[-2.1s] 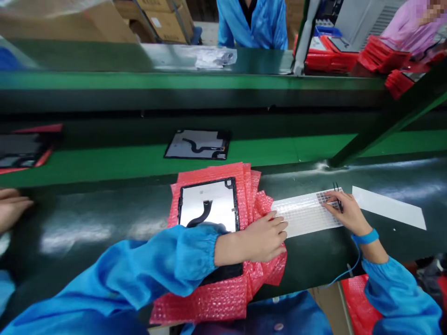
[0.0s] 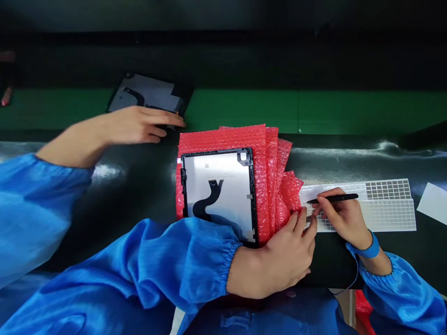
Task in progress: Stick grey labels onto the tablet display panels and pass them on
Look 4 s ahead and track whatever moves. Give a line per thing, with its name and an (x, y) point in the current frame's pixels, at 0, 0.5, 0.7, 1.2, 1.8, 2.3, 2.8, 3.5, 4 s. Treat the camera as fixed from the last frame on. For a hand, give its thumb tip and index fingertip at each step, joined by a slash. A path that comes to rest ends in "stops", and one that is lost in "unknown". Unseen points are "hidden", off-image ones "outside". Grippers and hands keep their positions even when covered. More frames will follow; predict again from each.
black tweezers: (334, 198) (334, 193) (338, 192) (308, 188) (222, 185) (221, 182) (220, 182) (214, 182) (221, 182)
tablet display panel with flex cable: (219, 201) (219, 201) (219, 201) (237, 216) (242, 225) (238, 223) stops
left hand: (309, 265)/(313, 234) (322, 280)/(320, 235) (270, 252)/(273, 221) (196, 183)/(197, 178) (198, 190)/(196, 199) (197, 191)/(194, 201) (196, 191)/(192, 202) (196, 192)/(191, 201) (201, 194)/(194, 202)
right hand: (318, 198)/(318, 199) (320, 193)/(322, 197) (328, 190)/(329, 195) (296, 182)/(297, 190) (200, 185)/(217, 189) (199, 183)/(217, 187) (200, 183)/(216, 187) (194, 183)/(213, 189) (201, 184)/(216, 186)

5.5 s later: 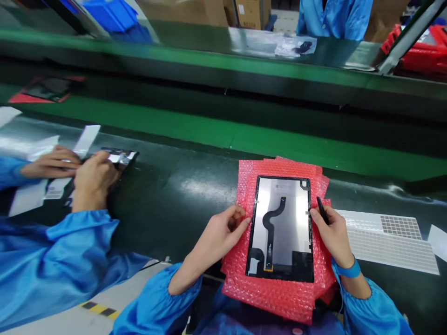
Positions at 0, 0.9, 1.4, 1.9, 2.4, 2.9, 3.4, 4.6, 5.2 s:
black tweezers: (323, 211) (369, 216) (413, 278) (376, 259) (350, 243) (327, 249) (387, 250) stops
tablet display panel with flex cable: (281, 228) (303, 144) (294, 136) (279, 133) stops
stack of pink bubble bags: (279, 242) (279, 242) (279, 242) (276, 238) (285, 246) (265, 256) (266, 242) (254, 228) (274, 231)
pink bubble bag: (281, 234) (304, 151) (294, 137) (224, 123) stops
left hand: (250, 217)/(245, 222) (297, 131)/(280, 112) (288, 126)/(280, 111) (247, 207)/(243, 194) (255, 236)/(246, 237) (246, 233)/(245, 222) (242, 225)/(244, 214) (238, 208)/(251, 201) (258, 216)/(252, 200)
right hand: (310, 208)/(314, 218) (367, 211)/(352, 216) (407, 270)/(389, 270) (369, 255)/(374, 245) (343, 239)/(334, 235) (327, 251)/(319, 241) (343, 242)/(336, 230) unknown

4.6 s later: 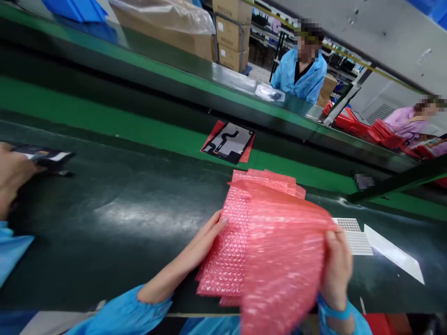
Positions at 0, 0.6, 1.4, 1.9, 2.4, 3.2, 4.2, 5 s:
stack of pink bubble bags: (241, 237) (264, 239) (265, 242) (265, 240) (260, 241) (265, 248) (270, 248) (276, 234)
pink bubble bag: hidden (252, 235) (241, 233) (246, 237) hidden hidden hidden hidden
pink bubble bag: hidden hidden (293, 277) (281, 269) (266, 259) (263, 248) (269, 248) (275, 235)
left hand: (229, 215)/(235, 212) (245, 225)/(234, 212) (241, 224)/(226, 212) (246, 224)/(235, 208) (240, 205)/(245, 206) (250, 217)/(241, 212) (246, 219)/(234, 199) (247, 187)/(242, 169)

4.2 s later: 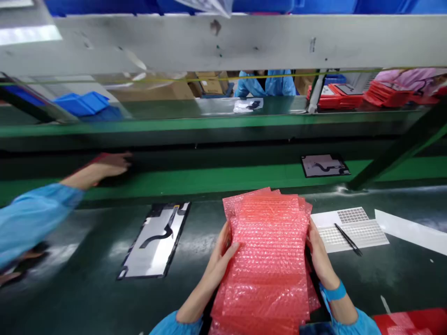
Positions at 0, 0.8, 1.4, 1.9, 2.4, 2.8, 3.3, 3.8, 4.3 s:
black tweezers: (347, 238) (347, 238) (347, 238) (347, 238) (347, 238) (347, 238) (347, 238) (346, 230) (346, 223)
tablet display panel with flex cable: (156, 240) (156, 240) (156, 240) (156, 240) (164, 235) (170, 219) (220, 275) (262, 258) (261, 247)
stack of pink bubble bags: (265, 262) (264, 249) (261, 248) (269, 256) stops
pink bubble bag: (265, 262) (263, 251) (259, 250) (265, 257) stops
left hand: (238, 239)/(229, 220) (232, 208)/(229, 190) (236, 198)/(240, 184) (210, 201)/(212, 197) (145, 229)/(143, 232) (153, 221)/(148, 218) (220, 237)/(217, 234) (295, 225)/(288, 225) (328, 264)/(319, 246)

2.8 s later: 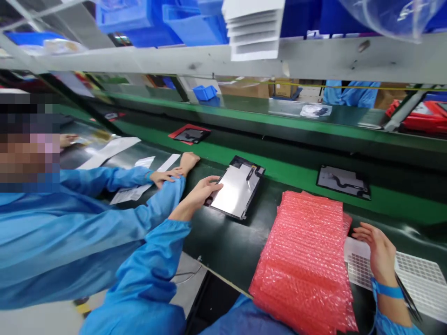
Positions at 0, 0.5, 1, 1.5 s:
black tweezers: (407, 296) (407, 296) (407, 284) (407, 273)
tablet display panel with flex cable: (236, 188) (276, 245) (299, 255) (298, 244)
left hand: (228, 184)/(224, 181) (285, 216)/(283, 212) (341, 242)/(331, 238) (373, 303)/(363, 279)
right hand: (372, 228)/(361, 224) (368, 228)/(357, 226) (385, 239)/(379, 240) (401, 267)/(409, 279)

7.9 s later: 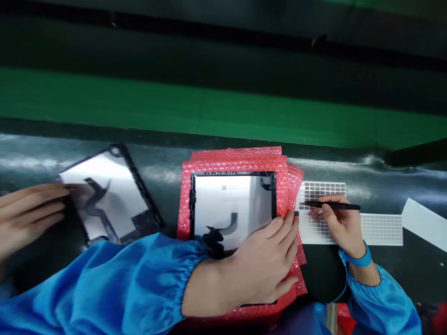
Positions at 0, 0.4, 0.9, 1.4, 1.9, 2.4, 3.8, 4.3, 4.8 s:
black tweezers: (332, 205) (333, 205) (338, 201) (315, 209) (312, 213) (312, 213) (333, 218) (328, 217) (328, 215)
left hand: (301, 276)/(297, 231) (303, 275)/(296, 235) (306, 289)/(303, 245) (276, 264)/(276, 234) (276, 264)/(278, 230) (275, 262)/(277, 230) (274, 259)/(275, 222) (274, 259)/(276, 222) (265, 290)/(273, 255)
right hand: (320, 204)/(318, 201) (320, 203)/(319, 201) (333, 200)/(328, 200) (309, 207)/(303, 206) (306, 211)/(300, 210) (305, 212)/(300, 211) (319, 218)/(321, 215) (313, 217)/(315, 215) (315, 216)/(318, 214)

